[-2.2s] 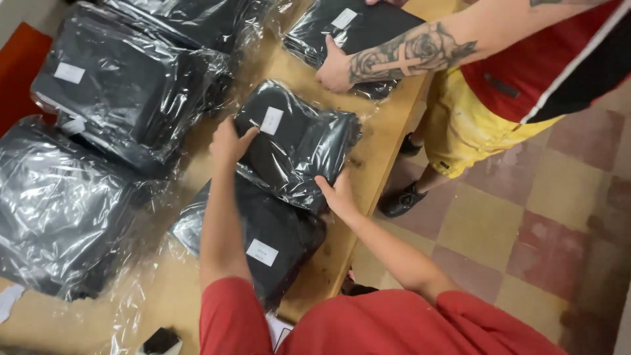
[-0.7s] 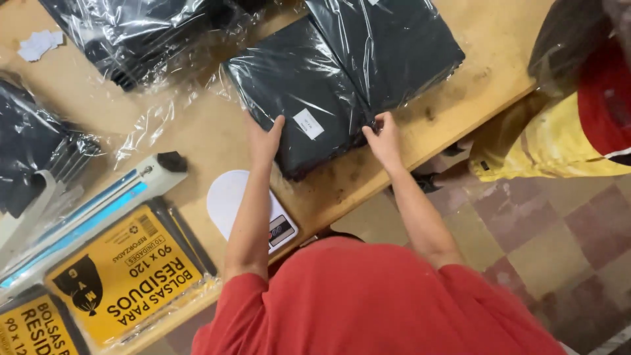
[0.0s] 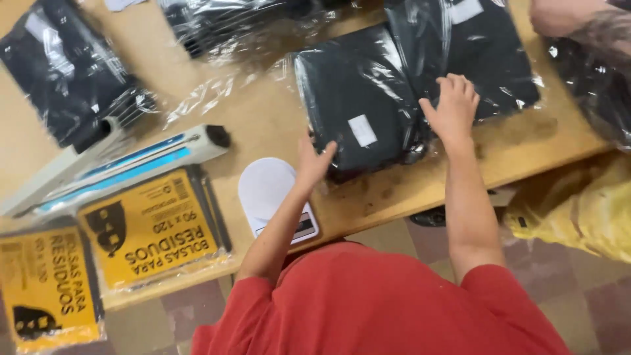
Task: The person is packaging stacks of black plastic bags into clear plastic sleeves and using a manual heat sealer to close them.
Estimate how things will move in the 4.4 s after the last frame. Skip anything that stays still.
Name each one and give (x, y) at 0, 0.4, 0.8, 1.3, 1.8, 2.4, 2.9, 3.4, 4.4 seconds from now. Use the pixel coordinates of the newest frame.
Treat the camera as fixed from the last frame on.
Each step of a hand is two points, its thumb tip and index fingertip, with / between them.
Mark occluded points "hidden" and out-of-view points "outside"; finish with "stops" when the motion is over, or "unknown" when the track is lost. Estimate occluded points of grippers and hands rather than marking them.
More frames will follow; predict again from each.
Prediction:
thick sleeved pack of black bags: (465, 54) (387, 108) hidden hidden hidden hidden hidden hidden hidden
wide sleeved pack of black bags: (357, 101) (347, 119) stops
flat sleeved pack of black bags: (69, 71) (69, 71) (69, 71) (69, 71) (69, 71) (69, 71) (78, 74) (46, 70) outside
manual heat sealer with lever: (118, 173) (118, 173) (124, 171) (137, 170) stops
clear plastic offcut strip: hidden hidden hidden (13, 231) (220, 129) (280, 102) stops
left hand: (335, 143)/(309, 129) (272, 236)/(269, 220) (150, 296)/(148, 281) (74, 320)/(39, 302) (54, 283)/(50, 267) (47, 123)/(51, 137) (38, 97)/(72, 113) outside outside
right hand: (423, 101)/(438, 82) (282, 196)/(276, 182) (152, 144)/(172, 111) (54, 337)/(63, 336) (239, 118)/(244, 126) (213, 59)/(206, 39) (88, 49)/(129, 65) (46, 44)/(67, 50) outside

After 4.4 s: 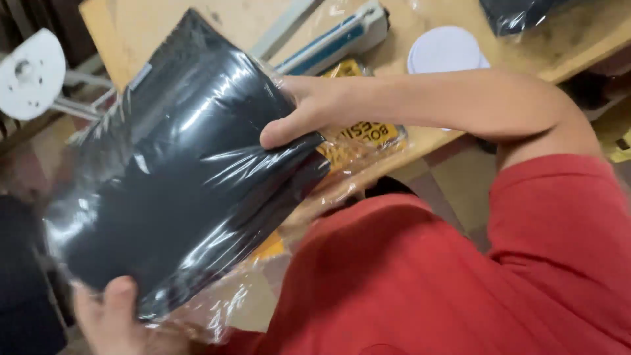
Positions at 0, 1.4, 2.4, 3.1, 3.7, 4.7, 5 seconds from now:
flat sleeved pack of black bags: (182, 173) (282, 182) (322, 182) (367, 232) (335, 168) (341, 167) (341, 166)
left hand: (149, 277)/(115, 259) (363, 213)/(357, 213) (318, 182)/(309, 152) (325, 259)/(311, 232) (290, 172)/(272, 168) (218, 138)/(229, 138) (242, 139)/(241, 144)
right hand: (262, 150)/(240, 128) (383, 233)/(377, 225) (337, 232)/(354, 217) (413, 284)/(428, 258) (342, 134)/(350, 113) (346, 39)/(347, 52) (345, 53)/(345, 59)

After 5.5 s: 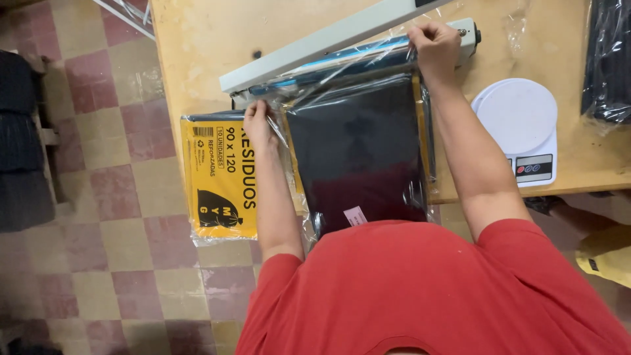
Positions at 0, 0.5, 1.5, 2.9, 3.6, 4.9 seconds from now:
left hand: (262, 100)/(262, 103) (263, 92)/(261, 99) (260, 93)/(258, 90) (389, 125)/(374, 81) (377, 127)/(361, 87) (315, 134)/(313, 129)
right hand: (412, 32)/(406, 46) (421, 19)/(419, 27) (406, 10)/(412, 17) (350, 3)/(382, 0) (358, 22)/(373, 8) (352, 42)/(377, 12)

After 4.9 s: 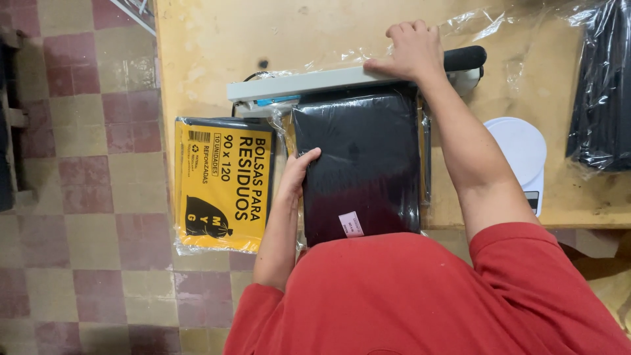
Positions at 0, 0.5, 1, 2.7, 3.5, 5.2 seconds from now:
flat sleeved pack of black bags: (357, 166) (356, 164) (357, 165) (336, 179) (280, 137) (219, 15)
left hand: (319, 150)/(316, 143) (316, 148)/(312, 139) (315, 147)/(310, 139) (293, 200)/(278, 183) (208, 197)/(175, 178) (447, 268)/(457, 234)

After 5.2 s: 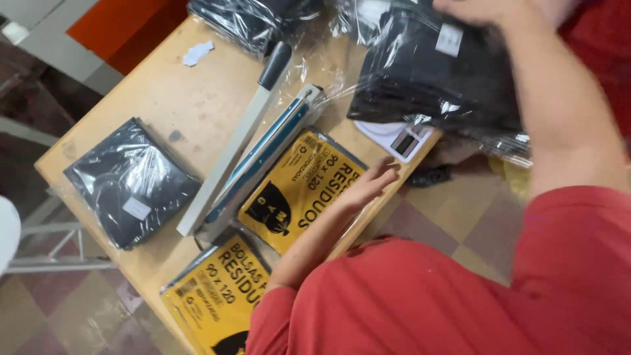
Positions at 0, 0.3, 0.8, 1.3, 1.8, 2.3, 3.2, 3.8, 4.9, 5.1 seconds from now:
thick sleeved pack of black bags: (444, 74) (468, 96) (538, 133) (446, 116) (330, 216) (312, 217) (318, 216) (320, 207) (319, 229) (324, 226)
left hand: (394, 173)/(391, 160) (432, 139)/(406, 129) (527, 157)/(480, 154) (468, 202)/(415, 184) (287, 222)/(267, 222) (272, 215)/(267, 219) (216, 216)/(213, 218) (221, 229)/(226, 232) (205, 231)/(219, 233) (202, 232)/(212, 229)
right hand: (435, 4)/(450, 20) (432, 25)/(447, 12) unknown

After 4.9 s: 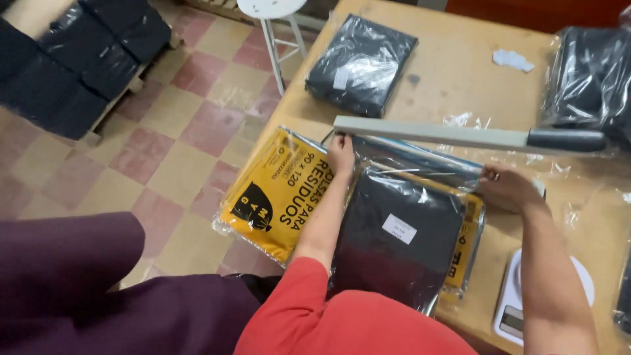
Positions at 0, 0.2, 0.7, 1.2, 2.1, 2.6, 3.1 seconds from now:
thick sleeved pack of black bags: (396, 240) (398, 244) (401, 245) (408, 243) (415, 233) (430, 226) (430, 226)
left hand: (347, 138)/(349, 149) (346, 135)/(350, 142) (338, 132)/(346, 144) (354, 152)/(355, 152) (371, 158)/(370, 155) (328, 181)/(383, 170) (433, 264)/(464, 206)
right hand: (481, 185)/(485, 191) (489, 171)/(491, 179) (481, 169)/(482, 194) (480, 175)/(480, 178) (506, 206)/(500, 206) (503, 240)/(452, 200) (465, 271)/(504, 212)

